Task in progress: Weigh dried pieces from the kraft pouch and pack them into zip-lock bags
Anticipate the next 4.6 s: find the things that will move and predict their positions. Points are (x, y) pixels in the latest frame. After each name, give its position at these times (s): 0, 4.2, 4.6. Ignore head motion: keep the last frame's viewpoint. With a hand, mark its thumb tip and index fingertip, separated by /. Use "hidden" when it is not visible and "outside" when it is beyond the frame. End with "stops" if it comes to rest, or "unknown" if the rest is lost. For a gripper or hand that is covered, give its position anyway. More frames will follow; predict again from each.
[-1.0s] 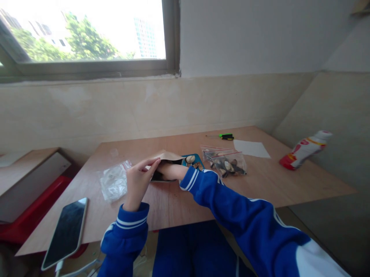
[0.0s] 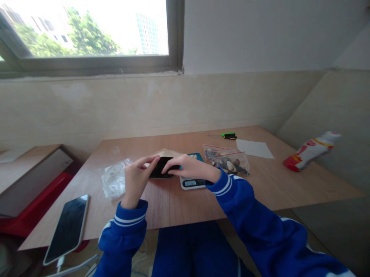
right hand: (169, 173)/(161, 175) (148, 176)/(145, 174) (150, 173)/(147, 173)

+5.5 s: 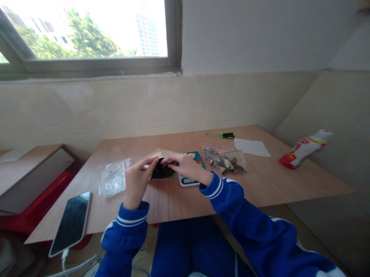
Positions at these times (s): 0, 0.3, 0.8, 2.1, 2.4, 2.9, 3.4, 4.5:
kraft paper pouch with red label: (160, 158) (160, 160) (157, 159) (157, 149) (155, 149) stops
clear zip-lock bag with red strip: hidden hidden hidden hidden hidden hidden (121, 176) (176, 177)
pile of empty zip-lock bags: (113, 178) (113, 178) (113, 178) (113, 178) (113, 178) (113, 178) (115, 176) (121, 182)
dark dried piece: (165, 167) (175, 162) (181, 157) stops
left hand: (157, 160)/(157, 159) (156, 160)/(156, 159) (153, 152)/(153, 154) (135, 133)/(135, 133) (149, 149)/(135, 141) (146, 156)/(131, 145) (135, 180)/(130, 181) (169, 195)/(169, 208)
right hand: (169, 165)/(160, 165) (176, 158)/(173, 153) (181, 154)/(179, 153) (221, 183)/(216, 183) (221, 184)/(216, 184) (225, 186)/(219, 185) (224, 186)/(218, 186) (178, 185)/(178, 187)

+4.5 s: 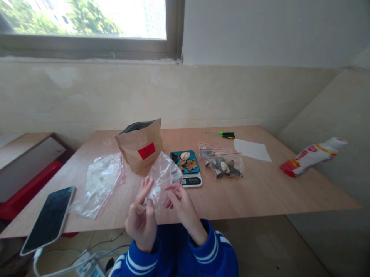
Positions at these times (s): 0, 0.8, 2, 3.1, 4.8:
clear zip-lock bag with red strip: (164, 180) (159, 171) (162, 174) (160, 177) (161, 181)
brown dried slices: (190, 165) (191, 164) (190, 159) (161, 182) (162, 184)
tan and dark dried slices: (182, 168) (182, 168) (182, 168) (179, 169) (167, 180)
left hand: (151, 201)/(149, 217) (152, 171)/(149, 183) (158, 175)/(155, 186) (154, 176)/(153, 186) (158, 177)/(158, 186)
right hand: (165, 189)/(166, 191) (190, 167)/(186, 162) (191, 161)/(189, 157) (179, 170)/(175, 166) (169, 167)/(167, 161)

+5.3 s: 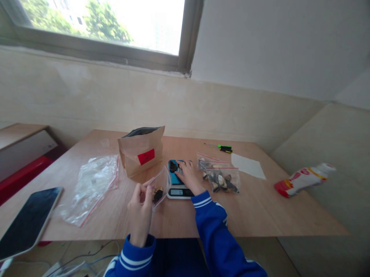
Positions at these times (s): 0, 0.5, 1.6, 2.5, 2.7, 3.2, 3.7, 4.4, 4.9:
clear zip-lock bag with red strip: (156, 189) hidden (157, 190) (176, 194) (178, 197) (184, 200) (178, 198) (175, 199) (179, 198)
pale oval dried piece: (182, 164) (167, 167) (160, 183) (187, 197) (189, 201) (194, 205) (187, 199) (186, 203) (191, 201)
tan and dark dried slices: (158, 195) hidden (157, 193) (177, 206) (179, 210) (182, 208) (173, 201) (170, 204) (178, 203)
right hand: (177, 171)/(176, 162) (168, 169)/(170, 155) (181, 171)/(177, 164) (198, 184)/(195, 183) (200, 187)/(198, 185) (208, 189)/(205, 188) (200, 190)/(199, 191) (190, 190)/(188, 189) (198, 188)/(193, 186)

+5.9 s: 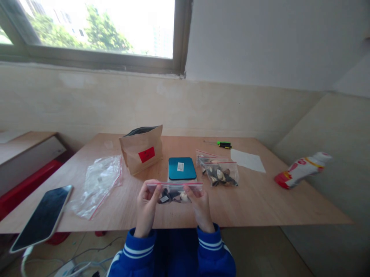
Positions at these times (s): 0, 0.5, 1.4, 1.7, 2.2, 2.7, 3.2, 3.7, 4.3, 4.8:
clear zip-lock bag with red strip: (175, 193) (174, 194) (175, 191) (176, 192) (177, 194) (174, 192) (175, 195) (172, 198) (171, 201) (169, 200)
left hand: (160, 186)/(159, 185) (165, 189)/(164, 187) (167, 186)/(166, 186) (173, 189)/(173, 188) (168, 189)/(168, 189) (170, 192)/(172, 191) (173, 196)/(175, 194) (169, 199)/(171, 197) (164, 200)/(167, 199) (156, 195)/(158, 195)
right hand: (184, 185)/(184, 185) (184, 185)/(183, 185) (184, 183)/(187, 176) (182, 187)/(182, 184) (189, 185)/(186, 191) (178, 190)/(177, 188) (182, 189)/(177, 194) (177, 193)/(173, 198) (181, 193)/(175, 198) (183, 190)/(176, 193)

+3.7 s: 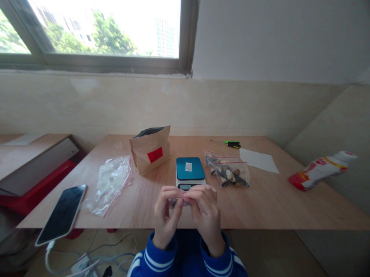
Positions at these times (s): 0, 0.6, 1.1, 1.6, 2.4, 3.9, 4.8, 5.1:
kraft paper pouch with red label: (151, 150) (151, 150) (151, 150) (151, 150) (151, 150) (154, 148) (159, 165) (164, 171)
clear zip-lock bag with red strip: (184, 199) (184, 203) (182, 201) (177, 200) (173, 192) (230, 176) stops
pale oval dried piece: hidden hidden hidden (187, 204) (191, 192) (240, 180) stops
left hand: (180, 200)/(182, 198) (175, 201)/(178, 200) (167, 196)/(169, 196) (157, 190)/(158, 191) (152, 182)/(152, 184) (140, 131)/(139, 127) (161, 176)/(163, 168) (165, 188)/(167, 178)
right hand: (188, 194)/(184, 199) (192, 194)/(186, 199) (193, 192)/(187, 194) (191, 193)/(187, 195) (187, 194)/(189, 177) (198, 177)/(195, 165) (169, 181)/(164, 179) unknown

